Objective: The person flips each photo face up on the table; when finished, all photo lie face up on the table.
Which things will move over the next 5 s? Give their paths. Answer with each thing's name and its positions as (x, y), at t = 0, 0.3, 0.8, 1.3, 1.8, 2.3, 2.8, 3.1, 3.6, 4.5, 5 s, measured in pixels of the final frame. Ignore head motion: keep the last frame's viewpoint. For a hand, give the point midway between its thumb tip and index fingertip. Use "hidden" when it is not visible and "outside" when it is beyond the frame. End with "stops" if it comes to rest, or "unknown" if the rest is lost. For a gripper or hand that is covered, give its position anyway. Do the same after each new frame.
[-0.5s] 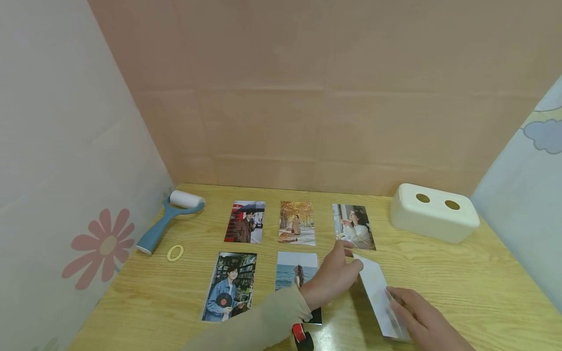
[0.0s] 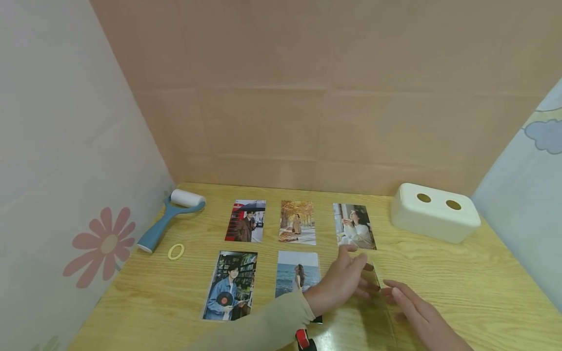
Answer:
left hand: (369, 252) (372, 255) (372, 260) (371, 262) (363, 254) (359, 254) (357, 255) (358, 256) (359, 257) (358, 258) (346, 242)
right hand: (397, 290) (395, 285) (401, 282) (412, 272) (412, 273) (410, 274) (402, 280) (399, 281) (397, 283) (391, 286) (399, 273)

